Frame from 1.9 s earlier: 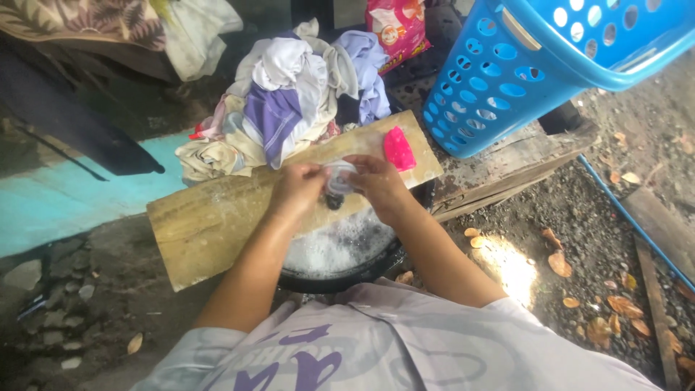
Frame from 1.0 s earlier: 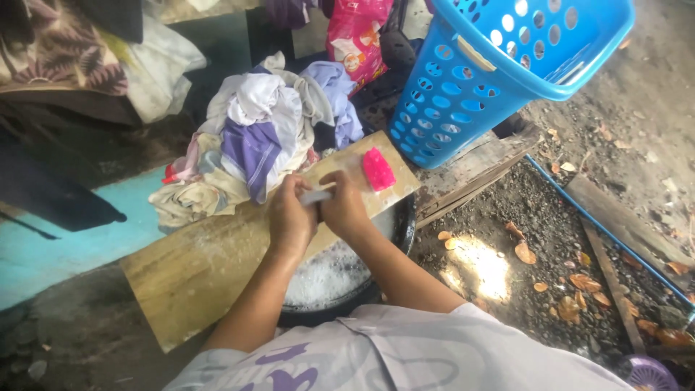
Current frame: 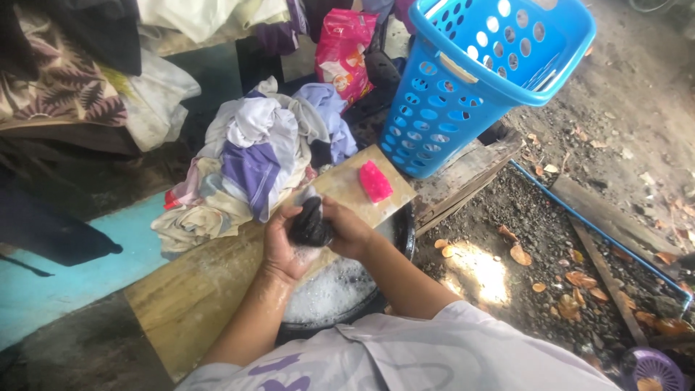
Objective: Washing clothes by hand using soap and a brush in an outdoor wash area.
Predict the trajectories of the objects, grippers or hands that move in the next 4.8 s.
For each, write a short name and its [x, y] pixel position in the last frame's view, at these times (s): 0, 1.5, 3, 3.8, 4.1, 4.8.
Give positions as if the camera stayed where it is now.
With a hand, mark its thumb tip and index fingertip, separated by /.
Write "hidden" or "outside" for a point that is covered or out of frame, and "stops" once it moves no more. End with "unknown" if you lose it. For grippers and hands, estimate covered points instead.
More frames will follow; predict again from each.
white and black sock: [309, 222] [333, 181] [315, 199] [318, 198] [316, 203] [333, 202]
pink scrub brush: [375, 181] hidden [357, 214] [347, 256] [350, 182] [298, 238]
left hand: [296, 207]/[312, 196] [346, 218]/[321, 184] [298, 229]/[281, 237] [289, 217]/[286, 194] [290, 218]/[277, 196] [278, 245]/[257, 214]
right hand: [313, 208]/[304, 200] [335, 156]/[326, 159] [351, 214]/[358, 197] [357, 274]/[333, 253] [349, 181]/[337, 184] [313, 218]/[309, 223]

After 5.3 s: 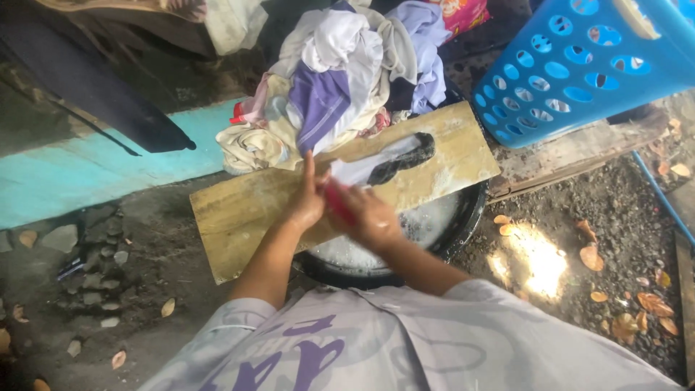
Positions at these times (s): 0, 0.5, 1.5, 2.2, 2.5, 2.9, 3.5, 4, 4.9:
white and black sock: [382, 162] [386, 154] [378, 164] [376, 162] [366, 165] [347, 150] [370, 145] [371, 154] [371, 162]
pink scrub brush: [339, 200] [369, 179] [431, 138] [435, 140] [435, 140] [435, 140] [435, 140] [444, 130] [412, 150]
left hand: [310, 159]/[332, 170] [327, 187]/[305, 148] [335, 184]/[312, 150] [344, 178]/[304, 144] [344, 164]/[317, 121] [355, 134]/[318, 88] [325, 154]/[336, 163] [334, 182]/[341, 158] [339, 200]/[341, 167]
right hand: [333, 216]/[331, 179] [363, 191]/[369, 166] [419, 149]/[441, 117] [399, 162]/[403, 148] [376, 151]/[375, 130] [351, 110]/[358, 104] [406, 129]/[427, 104] [417, 133]/[447, 118] [400, 162]/[416, 139]

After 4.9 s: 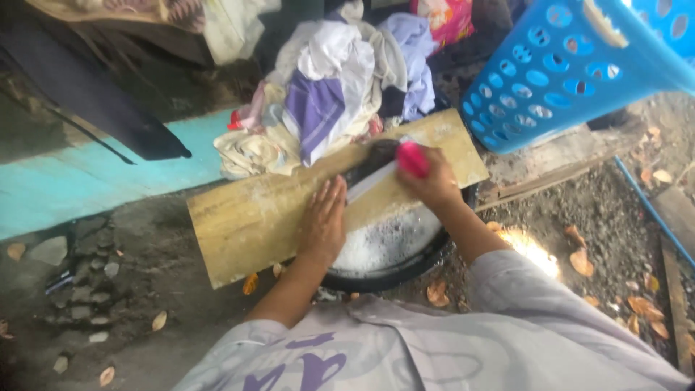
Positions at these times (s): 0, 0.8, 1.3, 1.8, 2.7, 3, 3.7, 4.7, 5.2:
white and black sock: [369, 171] [381, 159] [384, 160] [393, 151] [391, 152] [400, 150] [392, 163] [392, 165] [390, 173]
pink scrub brush: [412, 159] [346, 185] [347, 190] [335, 174] [372, 232] [378, 240] [441, 124] [429, 126] [409, 147]
left hand: [338, 207]/[340, 175] [348, 207]/[344, 179] [351, 210]/[343, 181] [349, 211]/[348, 179] [370, 179]/[361, 162] [402, 147]/[386, 137] [378, 170]/[373, 172] [384, 171]/[380, 171] [389, 172]/[380, 173]
right hand: [398, 170]/[414, 148] [346, 189]/[363, 168] [358, 193]/[370, 170] [345, 184]/[362, 163] [378, 251]/[375, 226] [380, 257]/[364, 241] [405, 144]/[420, 119] [402, 146]/[423, 126] [402, 161]/[412, 145]

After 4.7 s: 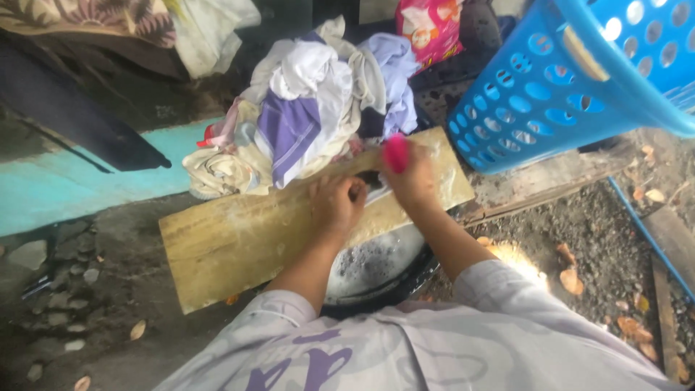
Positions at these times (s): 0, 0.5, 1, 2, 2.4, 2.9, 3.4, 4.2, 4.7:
white and black sock: [372, 184] [371, 191] [369, 189] [372, 191] [379, 177] [384, 177] [383, 178] [383, 183] [389, 177]
pink scrub brush: [395, 153] [377, 175] [382, 172] [387, 175] [464, 137] [432, 140] [410, 146] [416, 148] [457, 138]
right hand: [383, 163]/[405, 143] [384, 178]/[394, 161] [383, 167]/[401, 154] [380, 181]/[396, 159] [447, 140]/[474, 132] [420, 143]/[426, 147] [400, 154]/[420, 138] [407, 158]/[422, 137] [444, 142]/[466, 124]

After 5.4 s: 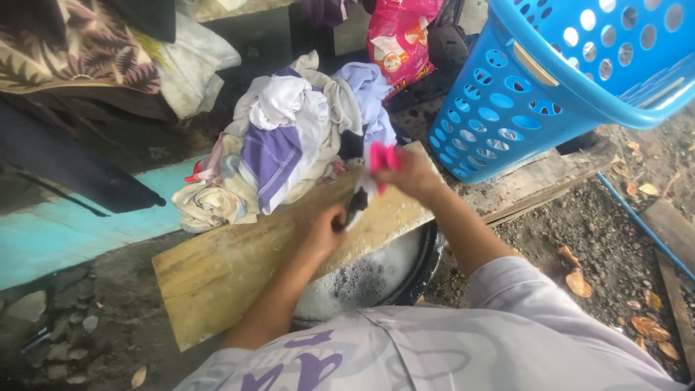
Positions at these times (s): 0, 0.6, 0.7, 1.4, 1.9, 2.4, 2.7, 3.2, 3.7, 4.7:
white and black sock: [359, 198] [366, 210] [366, 211] [366, 204] [387, 191] [368, 211] [389, 194] [400, 188] [373, 211] [376, 207]
pink scrub brush: [381, 162] [427, 181] [425, 195] [356, 277] [357, 204] [416, 175] [353, 211] [365, 207] [419, 172] [419, 180]
left hand: [343, 235]/[338, 226] [327, 222]/[335, 217] [337, 253]/[345, 233] [322, 222]/[314, 223] [337, 230]/[328, 203] [337, 237]/[327, 205] [342, 243]/[328, 209] [343, 240]/[329, 205] [343, 238]/[332, 206] [344, 241]/[336, 207]
right hand: [371, 173]/[379, 163] [427, 203]/[411, 167] [423, 220]/[410, 185] [356, 290]/[344, 274] [340, 215]/[367, 185] [401, 181]/[420, 164] [348, 219]/[358, 194] [361, 219]/[376, 198] [403, 174]/[422, 164] [403, 188]/[419, 170]

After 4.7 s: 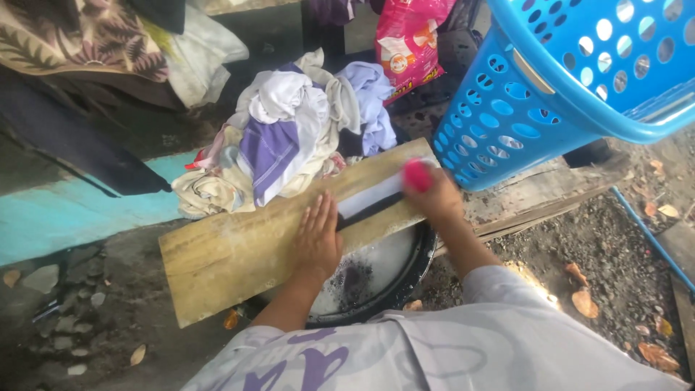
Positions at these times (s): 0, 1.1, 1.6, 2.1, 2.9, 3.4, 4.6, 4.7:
pink scrub brush: [417, 176] [418, 167] [416, 172] [416, 177] [385, 188] [421, 165] [428, 166] [423, 164]
right hand: [401, 183]/[418, 166] [405, 177]/[420, 156] [401, 178]/[419, 159] [401, 182]/[419, 177] [377, 195]/[391, 174] [407, 174]/[427, 156] [405, 179]/[414, 164] [409, 173]/[428, 152]

